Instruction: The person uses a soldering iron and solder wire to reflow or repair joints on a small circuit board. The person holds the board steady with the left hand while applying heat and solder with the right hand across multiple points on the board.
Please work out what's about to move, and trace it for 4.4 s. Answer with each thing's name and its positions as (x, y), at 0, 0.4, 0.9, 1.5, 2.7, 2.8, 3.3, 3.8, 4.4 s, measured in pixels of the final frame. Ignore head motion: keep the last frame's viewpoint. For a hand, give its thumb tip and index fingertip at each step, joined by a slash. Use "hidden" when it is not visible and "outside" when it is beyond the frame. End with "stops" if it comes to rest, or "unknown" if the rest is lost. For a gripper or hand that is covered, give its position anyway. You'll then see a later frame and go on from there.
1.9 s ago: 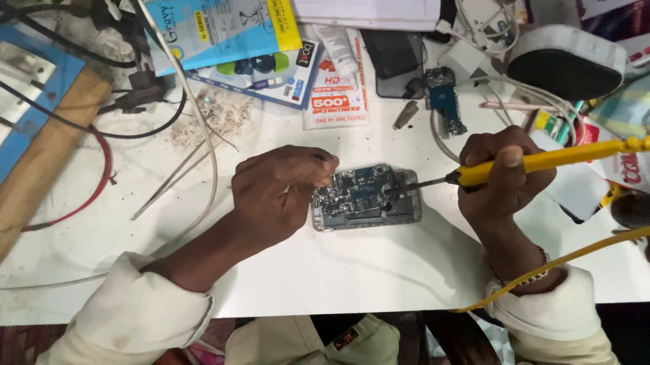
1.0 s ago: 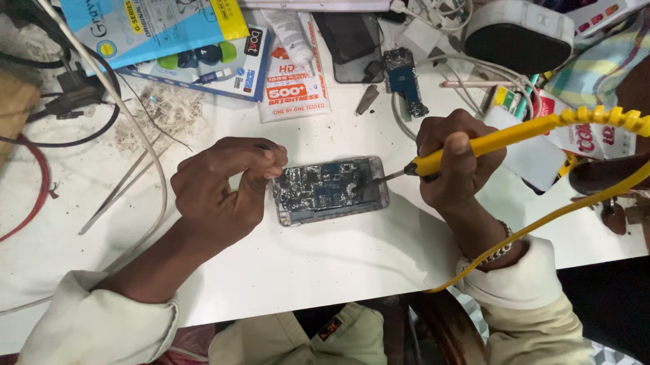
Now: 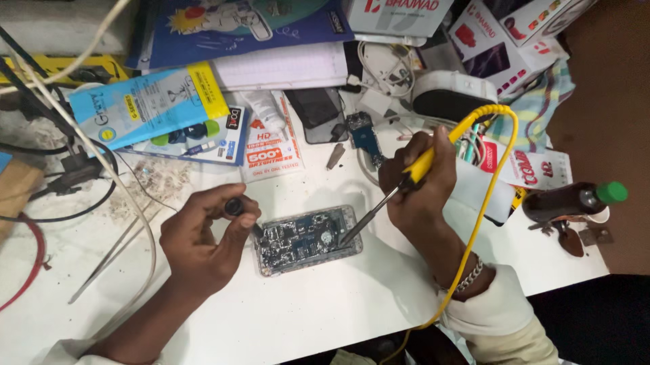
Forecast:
yellow soldering iron: (418, 168) (417, 164) (401, 197) (399, 228) (406, 213) (404, 212) (400, 210) stops
small black and green screwdriver: (245, 217) (234, 213) (230, 211) (228, 207) (245, 224) (249, 234) (255, 240) (260, 239) (259, 236)
blue phone circuit board: (301, 238) (297, 235) (284, 240) (287, 242) (284, 239) (284, 239) (283, 240) (280, 243) (276, 242)
left hand: (251, 215)/(241, 189) (238, 208)/(248, 194) (228, 205)/(245, 193) (227, 199)/(241, 185) (262, 232)/(255, 225) (267, 235)/(257, 232) (271, 241)/(265, 229) stops
right hand: (447, 130)/(416, 164) (445, 128)/(415, 158) (406, 182)/(391, 200) (375, 225)/(374, 227) (396, 205)/(384, 205) (394, 204)/(384, 204) (388, 201)/(379, 206) (391, 199)/(384, 202) (391, 197)/(384, 201)

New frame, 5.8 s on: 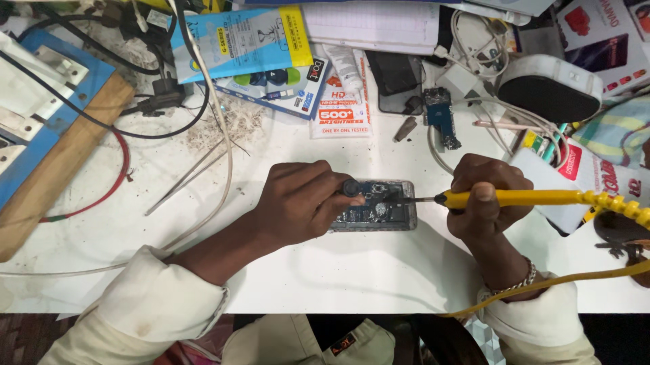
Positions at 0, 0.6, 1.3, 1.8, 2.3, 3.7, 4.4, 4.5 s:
yellow soldering iron: (495, 199) (496, 198) (493, 194) (495, 193) (494, 197) (492, 185) stops
small black and green screwdriver: (351, 189) (351, 186) (340, 179) (338, 178) (334, 172) stops
left hand: (361, 201)/(343, 185) (359, 196)/(354, 173) (345, 188)/(351, 163) (344, 181)/(346, 160) (338, 174)/(339, 159) stops
right hand: (485, 183)/(466, 190) (484, 182)/(468, 191) (485, 179)/(467, 187) (488, 179)/(468, 188) (485, 184)/(465, 188) (488, 172)/(462, 179) stops

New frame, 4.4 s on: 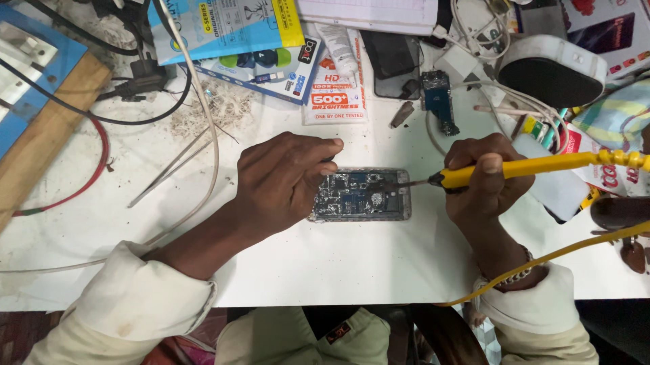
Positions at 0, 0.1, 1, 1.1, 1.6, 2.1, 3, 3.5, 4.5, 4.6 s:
yellow soldering iron: (494, 171) (492, 173) (494, 171) (490, 171) (483, 171) (483, 171) (458, 174) (449, 171) (496, 164) (497, 164)
right hand: (494, 162)/(464, 164) (493, 161)/(464, 163) (489, 159)/(464, 165) (487, 157)/(462, 163) (478, 157)/(453, 162) (477, 158)/(455, 164) (443, 173)/(429, 170) (438, 185)/(419, 166) (512, 145)/(475, 164) (511, 145)/(476, 165)

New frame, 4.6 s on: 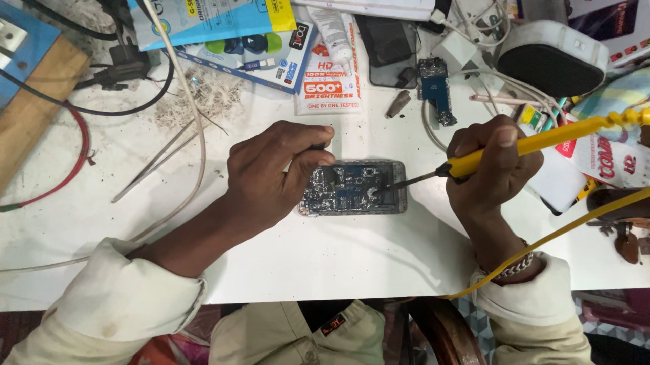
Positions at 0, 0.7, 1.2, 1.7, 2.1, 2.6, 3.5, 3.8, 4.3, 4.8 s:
yellow soldering iron: (495, 154) (522, 117) (492, 132) (483, 133) (483, 133) (484, 133) (497, 128) (494, 133) (494, 135) (500, 141)
small black and green screwdriver: (320, 154) (318, 153) (321, 154) (321, 155) (322, 155) (325, 157) (315, 147) (308, 144) (306, 145) (304, 152)
left hand: (323, 147)/(321, 133) (322, 146)/(319, 132) (320, 144)/(320, 131) (324, 144)/(321, 127) (332, 152)/(327, 125) (335, 159)/(331, 130) (321, 147)/(321, 118) (315, 138)/(317, 113) (314, 138)/(316, 117) (314, 143)/(320, 130)
right hand: (509, 134)/(472, 156) (575, 78)/(512, 114) (507, 100)/(475, 126) (492, 103)/(464, 118) (491, 105)/(462, 132) (491, 107)/(461, 133) (512, 104)/(475, 133) (505, 106)/(475, 125) (502, 109)/(473, 136) (503, 114)/(473, 138)

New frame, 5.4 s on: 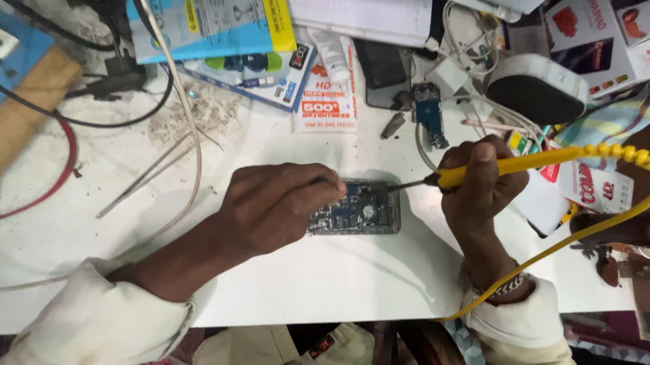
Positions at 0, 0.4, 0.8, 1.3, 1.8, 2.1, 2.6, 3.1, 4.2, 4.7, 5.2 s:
small black and green screwdriver: (313, 184) (321, 187) (328, 191) (322, 192) (318, 188) (318, 188) (318, 185) (316, 186) (321, 188) (320, 188) hidden
left hand: (332, 191)/(338, 187) (323, 175)/(332, 164) (320, 175)/(330, 169) (321, 178)/(326, 167) (308, 168)/(322, 154) (302, 167)/(322, 156) (301, 167)/(324, 155) (311, 164)/(323, 154) (323, 173)/(323, 163) (322, 171)/(321, 161) (322, 173)/(332, 161)
right hand: (488, 147)/(462, 166) (481, 151)/(454, 170) (479, 152)/(455, 171) (482, 155)/(460, 176) (485, 160)/(461, 177) (485, 161)/(460, 179) (484, 162)/(455, 181) (487, 158)/(461, 180) (484, 157)/(462, 179) (485, 155)/(462, 176) (484, 155)/(458, 174)

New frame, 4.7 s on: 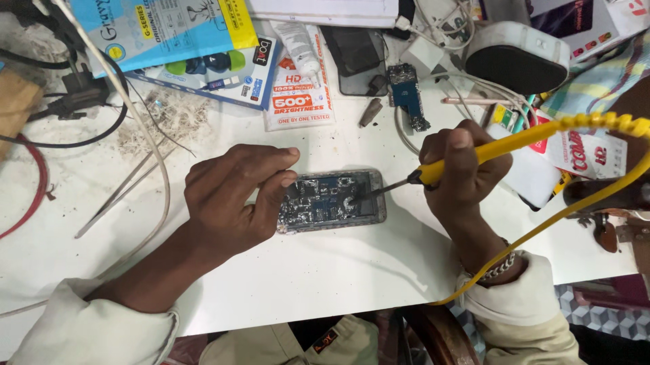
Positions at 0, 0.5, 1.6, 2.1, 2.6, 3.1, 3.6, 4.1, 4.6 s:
small black and green screwdriver: (289, 184) hidden hidden hidden hidden hidden hidden hidden (286, 165)
left hand: (291, 166)/(288, 156) (292, 168)/(297, 155) (283, 166)/(292, 159) (286, 169)/(291, 162) (287, 170)/(294, 164) (292, 173)/(292, 166) (290, 172)/(291, 167) (291, 171)/(291, 164) (299, 167)/(299, 138)

